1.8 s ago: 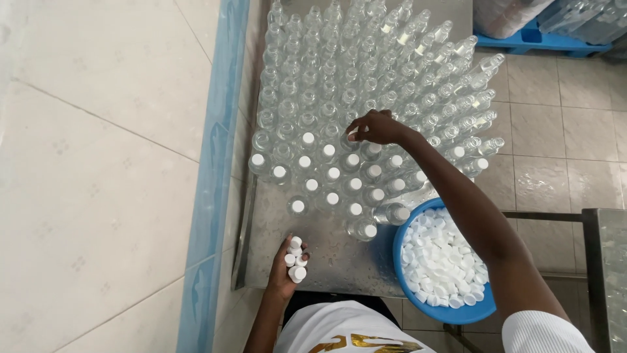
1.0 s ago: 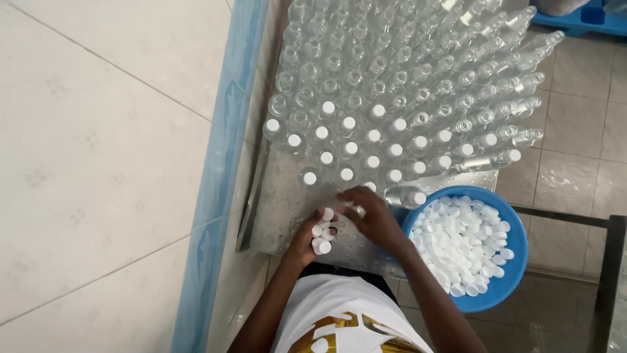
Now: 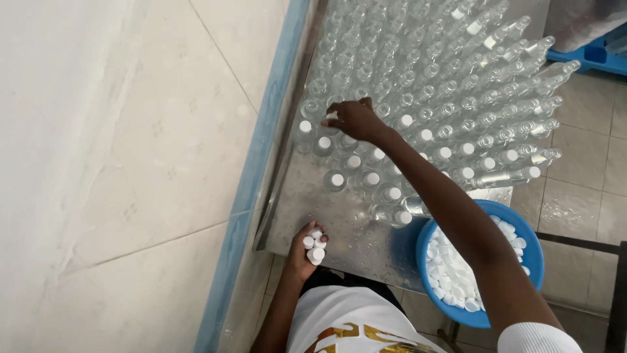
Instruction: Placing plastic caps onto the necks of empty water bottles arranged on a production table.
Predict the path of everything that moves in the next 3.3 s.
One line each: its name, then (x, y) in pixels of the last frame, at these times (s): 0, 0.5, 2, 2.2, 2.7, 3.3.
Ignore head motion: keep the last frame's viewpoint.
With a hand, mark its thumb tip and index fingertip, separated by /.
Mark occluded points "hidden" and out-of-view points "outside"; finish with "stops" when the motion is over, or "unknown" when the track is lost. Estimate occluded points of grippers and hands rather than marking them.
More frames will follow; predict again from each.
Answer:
handful of white caps: (315, 246) (320, 238) (343, 243) (344, 242) (337, 239) (348, 238)
white bottle cap: hidden hidden (482, 135) (479, 136) (472, 136) (518, 145)
left hand: (315, 221)/(319, 225) (319, 213)/(325, 216) (347, 223)/(347, 225) (348, 221)/(349, 223) (344, 217)/(348, 221) (357, 215)/(363, 232)
right hand: (325, 121)/(329, 115) (324, 121)/(327, 118) (472, 134)/(472, 132) (474, 132)/(469, 134) (466, 129)/(462, 131) (397, 241)/(393, 229)

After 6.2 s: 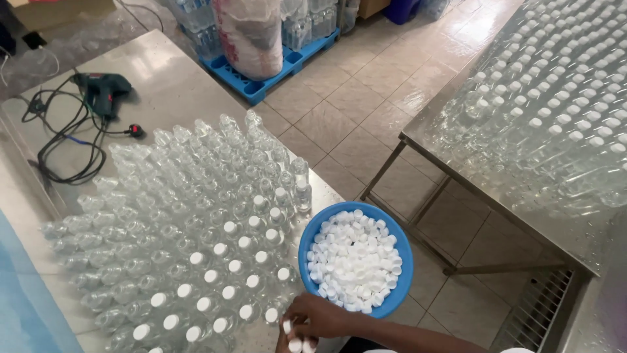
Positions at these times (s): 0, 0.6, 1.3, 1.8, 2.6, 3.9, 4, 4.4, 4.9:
handful of white caps: (299, 342) (311, 337) (324, 317) (323, 316) (331, 306) (329, 323) (329, 325) (340, 318) (355, 314)
white bottle cap: (288, 326) (303, 166) (295, 164) (296, 165) (297, 164) (285, 178) (285, 177) (286, 178) (305, 159)
left hand: (284, 314)/(310, 309) (294, 313)/(309, 305) (311, 290)/(324, 286) (312, 291)/(325, 288) (320, 279)/(330, 279) (320, 294)/(327, 289) (319, 296)/(326, 291) (326, 292)/(334, 288) (333, 294)/(337, 290)
right hand: (290, 331)/(284, 323) (298, 172)/(300, 162) (289, 164)/(293, 163) (293, 164)/(294, 168) (295, 165)/(292, 167) (282, 186)/(281, 179) (282, 182)/(283, 179) (283, 179)/(283, 179) (325, 207)/(320, 202)

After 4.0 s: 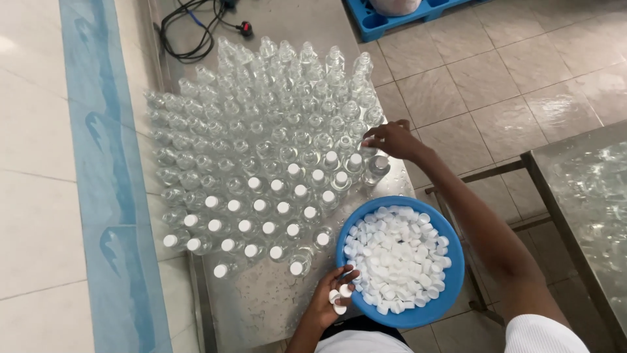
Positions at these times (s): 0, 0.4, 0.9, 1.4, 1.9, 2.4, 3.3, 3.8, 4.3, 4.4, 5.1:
blue bowl of caps: (400, 262) (400, 262) (400, 262) (398, 256) (417, 253) (493, 151) (437, 35) (396, 140) outside stops
handful of white caps: (340, 298) (353, 299) (368, 304) (400, 346) (411, 336) (476, 215) (448, 92) (408, 219) (411, 306) (401, 335) outside
white bottle cap: (368, 140) (369, 141) outside stops
white bottle cap: hidden hidden hidden hidden hidden hidden hidden hidden (420, 301) (413, 331) outside
left hand: (343, 269)/(352, 267) (352, 270)/(361, 270) (357, 276)/(363, 273) (380, 321)/(386, 315) (383, 318)/(389, 312) (450, 198)/(453, 195) (427, 77)/(434, 72) (393, 202)/(397, 196) (393, 290)/(397, 283) (380, 323)/(382, 314) outside
right hand: (363, 144)/(365, 141) (365, 141)/(365, 140) (394, 194)/(391, 185) (445, 275)/(451, 253) (477, 248)/(459, 235) (562, 165)/(549, 162) (472, 38)/(473, 43) (428, 152)/(429, 157) (422, 321)/(415, 293) (413, 352)/(402, 325) outside

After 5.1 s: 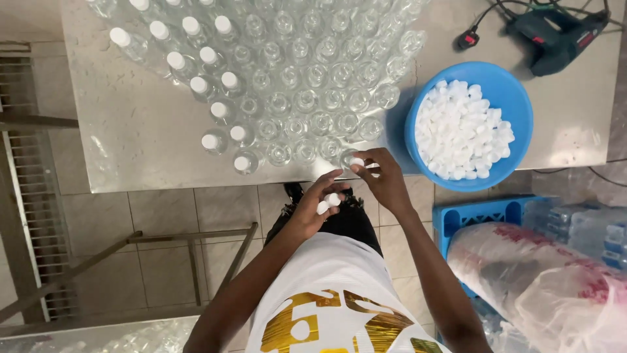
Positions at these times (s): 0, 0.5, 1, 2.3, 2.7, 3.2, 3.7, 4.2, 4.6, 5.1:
handful of white caps: (328, 203) (318, 198) (312, 201) (314, 200) (310, 198) (310, 194) (303, 202) hidden hidden hidden
white bottle cap: (357, 163) (337, 162) stops
white bottle cap: hidden hidden hidden hidden hidden hidden (311, 185) (309, 153) stops
left hand: (331, 180)/(341, 172) (319, 177)/(327, 164) (311, 181)/(319, 172) (310, 185)/(318, 182) (306, 183)/(314, 181) (306, 188)/(310, 176) (300, 193)/(306, 174) (279, 194)/(282, 186) (280, 192)/(282, 185) (286, 188)/(289, 181)
right hand: (353, 167)/(354, 153) (334, 163)/(329, 154) (328, 172)/(329, 160) (346, 125)/(350, 117) (347, 125)/(341, 118) (339, 147)/(342, 144) (309, 192)/(307, 175) (299, 163)/(302, 148) stops

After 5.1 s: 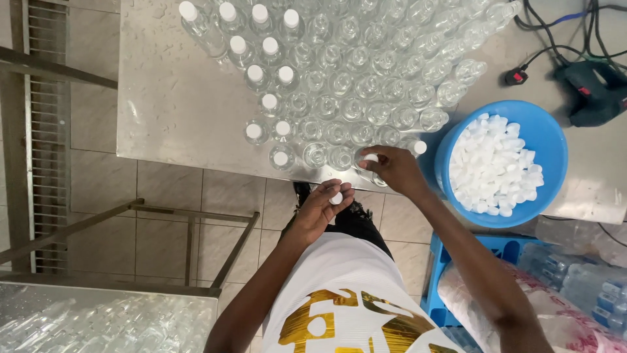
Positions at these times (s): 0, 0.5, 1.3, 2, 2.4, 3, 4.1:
handful of white caps: hidden hidden hidden hidden hidden (484, 147) (509, 166)
white bottle cap: (336, 198) (344, 185) (343, 155) (347, 159) stops
left hand: (336, 187)/(339, 182) (329, 183)/(338, 176) (337, 176)/(335, 155) (492, 173)/(490, 155) (495, 147)/(486, 133) (502, 128)/(484, 130) (525, 141)/(520, 149)
right hand: (362, 164)/(362, 153) (343, 193)/(341, 175) (340, 157)/(337, 151) (492, 174)/(510, 159) (486, 164)/(511, 140) (513, 163)/(520, 143) (554, 144)/(560, 128)

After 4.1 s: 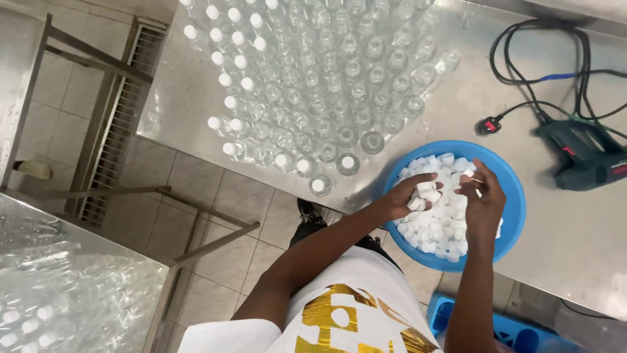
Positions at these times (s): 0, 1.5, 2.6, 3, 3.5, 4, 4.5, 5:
handful of white caps: (424, 195) (204, 177) (229, 173) (232, 173) (234, 172) (241, 171) (245, 179) (230, 174)
white bottle cap: (468, 174) (253, 147) stops
white bottle cap: hidden hidden (277, 141) (297, 137) (300, 137) (296, 135) (284, 136) hidden
left hand: (438, 173)/(438, 181) (198, 156)/(213, 159) (225, 148)/(239, 153) (226, 151)/(240, 156) (231, 149)/(244, 154) (239, 146)/(254, 154) (248, 161)/(254, 159) (226, 150)/(239, 155)
right hand: (463, 179)/(470, 164) (251, 154)/(255, 149) (273, 151)/(275, 136) (292, 141)/(296, 135) (293, 140)/(297, 135) (290, 141)/(297, 129) (231, 171)/(230, 155) (275, 143)/(275, 130)

